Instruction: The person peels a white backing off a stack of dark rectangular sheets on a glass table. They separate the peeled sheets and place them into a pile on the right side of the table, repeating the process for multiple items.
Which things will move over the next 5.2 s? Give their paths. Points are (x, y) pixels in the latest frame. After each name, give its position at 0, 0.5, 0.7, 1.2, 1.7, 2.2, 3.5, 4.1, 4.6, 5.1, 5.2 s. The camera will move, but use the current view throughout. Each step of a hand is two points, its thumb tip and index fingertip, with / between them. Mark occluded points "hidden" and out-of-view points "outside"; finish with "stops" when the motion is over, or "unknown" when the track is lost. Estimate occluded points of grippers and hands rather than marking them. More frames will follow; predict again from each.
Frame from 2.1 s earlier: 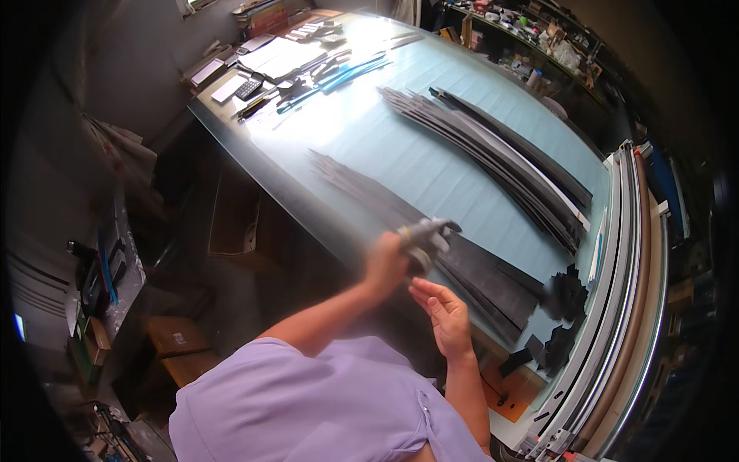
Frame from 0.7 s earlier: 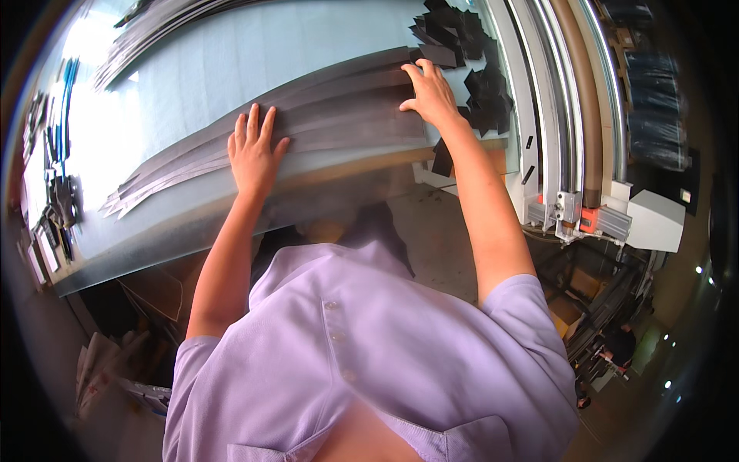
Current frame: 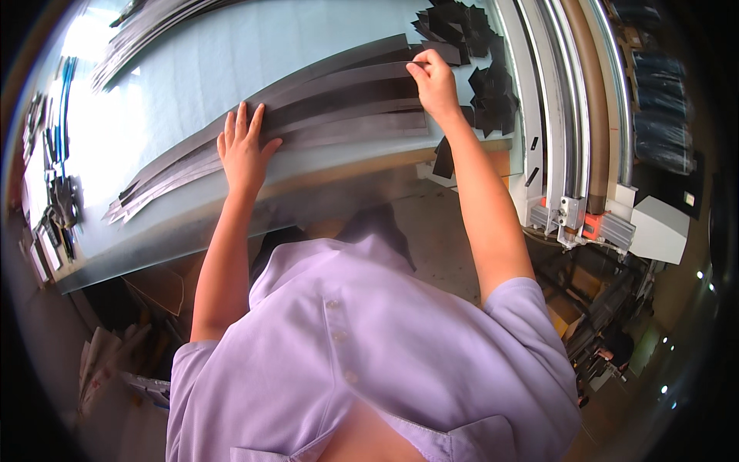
long dark tapered sheet: (318, 98) (298, 95) (284, 86) (258, 196) (274, 181) (316, 175) stops
stack of long dark sheets: (306, 125) (306, 125) (306, 125) (306, 125) (272, 97) (291, 100) stops
small white-backed dark patch: hidden hidden hidden hidden hidden (445, 160) (377, 178) (375, 161) (379, 160) stops
left hand: (275, 139)/(261, 105) (260, 130)/(249, 102) (211, 117)/(218, 92) (261, 208)/(257, 178) (247, 201)/(239, 178) (268, 177)/(270, 160) (368, 196)/(376, 162) (363, 177)/(366, 148) stops
right hand: (406, 66)/(412, 64) (420, 38)/(415, 42) (445, 29)/(431, 21) (391, 126)/(389, 97) (340, 92)/(344, 68) (443, 196)/(447, 179) (392, 178)/(387, 183) (413, 172)/(413, 169) (417, 173)/(412, 169) (410, 177)/(407, 169) (406, 179)/(402, 168)

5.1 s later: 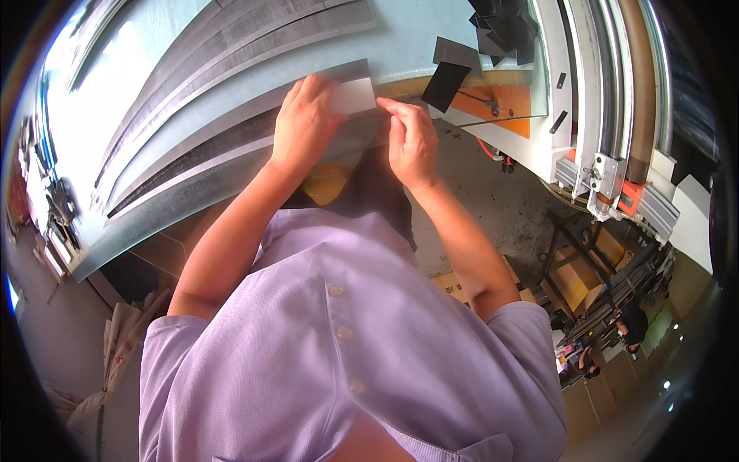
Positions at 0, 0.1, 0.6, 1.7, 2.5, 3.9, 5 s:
long dark tapered sheet: hidden hidden hidden (241, 57) (241, 88) (243, 122) (243, 122)
small white-backed dark patch: (351, 97) (351, 97) (345, 98) (324, 98) stops
small white-backed dark patch: (445, 87) (445, 87) (445, 87) (445, 87) (447, 89) (362, 88) (354, 92)
left hand: (340, 117)/(336, 83) (340, 117)/(336, 83) (289, 120)/(292, 102) (222, 83)/(226, 58) (224, 114)/(233, 84) (349, 111)/(348, 71) (326, 113)/(321, 75)
right hand: (393, 117)/(387, 106) (389, 119)/(379, 106) (358, 129)/(359, 100) (361, 48)/(357, 41) (455, 113)/(456, 109) (418, 100)/(413, 89) (389, 110)/(382, 90)

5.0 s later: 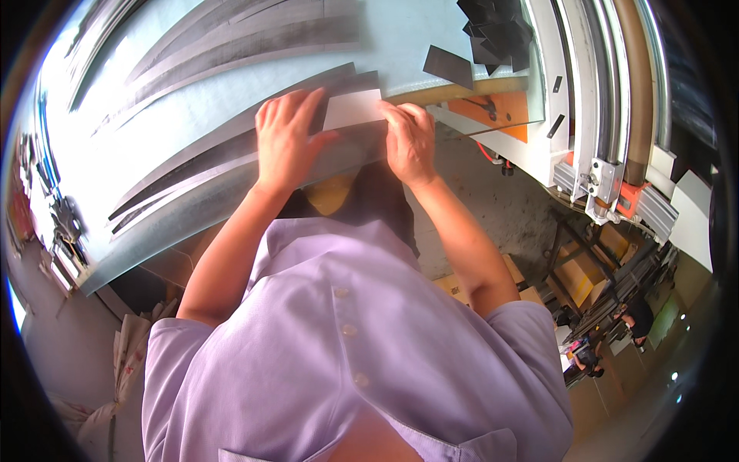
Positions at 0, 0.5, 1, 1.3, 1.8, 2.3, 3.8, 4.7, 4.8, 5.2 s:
long dark tapered sheet: (240, 151) (240, 151) (173, 197) (169, 191) (226, 149) (237, 139) stops
long dark tapered sheet: hidden hidden hidden hidden hidden hidden (195, 54) (261, 158) stops
small white-backed dark patch: (352, 110) (344, 111) (374, 125) (362, 114) (324, 112) stops
small white-backed dark patch: (448, 67) (448, 67) (448, 67) (448, 67) (448, 67) (448, 67) (448, 67) (412, 140) (404, 160) (359, 167)
left hand: (326, 130)/(318, 93) (277, 139)/(272, 111) (261, 141)/(248, 121) (240, 140)/(238, 131) (254, 165)/(233, 111) (234, 155)/(210, 96) (178, 88)/(165, 66) (204, 193)/(201, 182) (223, 189)/(219, 180) (352, 185)/(334, 154)
right hand: (387, 124)/(380, 105) (348, 131)/(346, 88) (399, 101)/(403, 98) (384, 92)/(387, 72) (353, 131)/(322, 81) (354, 94)/(339, 54) outside (423, 143)/(423, 142) (421, 156)/(422, 161) (373, 162)/(382, 160)

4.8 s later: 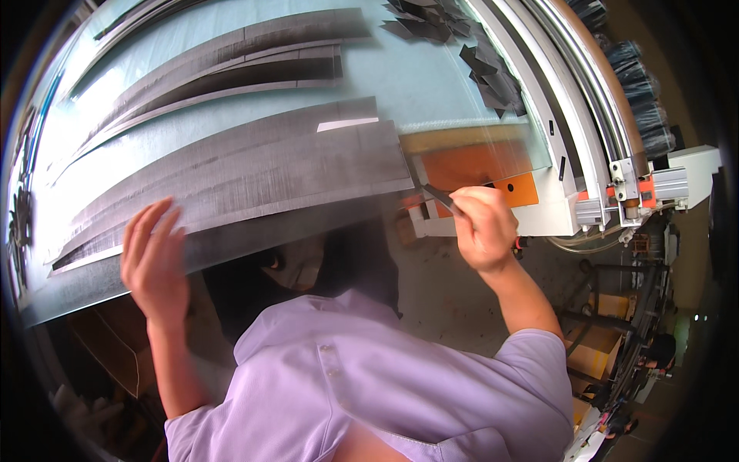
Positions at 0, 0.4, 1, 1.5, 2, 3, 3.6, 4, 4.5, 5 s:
long dark tapered sheet: (248, 181) (248, 181) (248, 181) (248, 181) (248, 181) (248, 181) (243, 178) (194, 178) (139, 185) (182, 58)
small white-backed dark patch: (440, 198) (392, 187) (369, 167) (363, 167) (364, 168) (361, 170) (363, 171) (327, 157) (348, 141) (292, 30)
left hand: (184, 231)/(183, 210) (374, 237)/(359, 165) (348, 196)/(345, 148) (342, 195)/(340, 149) (342, 197)/(342, 148) (264, 198)/(274, 166) (251, 218)/(227, 135) (191, 229)/(185, 134) (206, 197)/(193, 130) (182, 86)/(187, 51)
right hand: (453, 203)/(461, 199) (406, 193)/(416, 193) (435, 150)/(431, 150) (433, 152)/(429, 153) (429, 154)/(425, 155) (342, 228)/(328, 190) (392, 139)/(408, 131) (341, 195)/(311, 114) (363, 162)/(316, 93) (295, 42)/(281, 9)

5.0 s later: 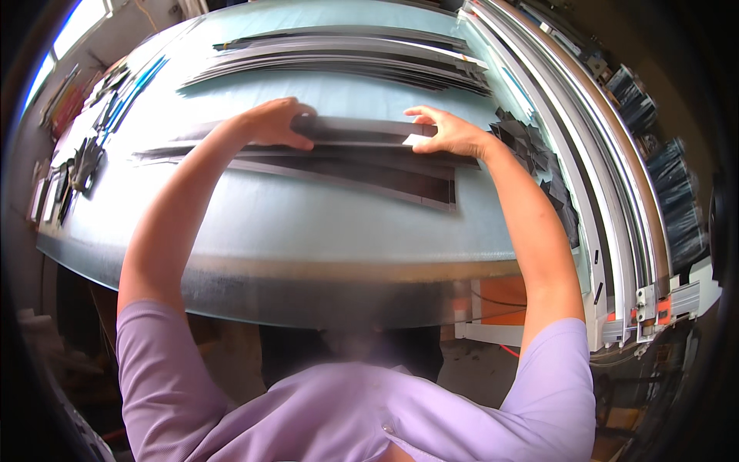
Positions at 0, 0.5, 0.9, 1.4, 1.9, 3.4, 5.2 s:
long dark tapered sheet: (323, 131) (340, 138) (321, 151) stops
small white-backed dark patch: (417, 141) (420, 152) (427, 153) stops
small white-backed dark patch: hidden hidden hidden hidden (562, 246) (406, 321) (409, 330)
left hand: (309, 151)/(316, 117) (293, 159)/(307, 116) (305, 174)/(327, 120) (291, 301)/(306, 228) (362, 323)/(367, 281) (392, 344)/(403, 297) (385, 354)/(387, 307)
right hand: (417, 153)/(407, 114) (412, 171)/(411, 124) (509, 152)/(513, 142) (549, 177)/(547, 170) (561, 239)/(565, 232) (452, 289)/(453, 258) (452, 291)/(448, 285)

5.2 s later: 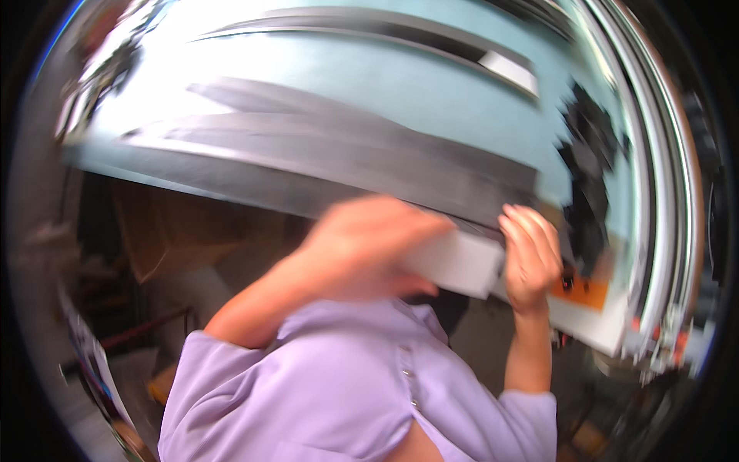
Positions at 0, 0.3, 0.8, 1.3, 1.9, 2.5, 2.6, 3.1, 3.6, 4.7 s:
long dark tapered sheet: (352, 136) (352, 136) (352, 136) (352, 136) (352, 136) (352, 136) (352, 136) (386, 156) (377, 28) (453, 56)
small white-backed dark patch: (456, 261) (436, 193) (463, 195) (466, 195) (471, 196) (482, 197) (479, 196) (509, 197) (503, 77) (503, 77)
left hand: (426, 283)/(445, 224) (429, 219)/(446, 164) (469, 217)/(483, 170) (472, 216)/(486, 168) (473, 216)/(487, 170) (398, 197)/(418, 180) (398, 199)/(418, 178) (323, 129)/(331, 100) outside (448, 254)/(480, 230)
right hand: (511, 229)/(509, 220) (558, 230)/(557, 225) (550, 225)/(547, 219) (546, 224)/(545, 222) (530, 228)/(532, 216) (462, 244)/(468, 210) (463, 243)/(474, 198) (542, 190)/(553, 188) (604, 228)/(605, 229) (617, 243)/(624, 246)

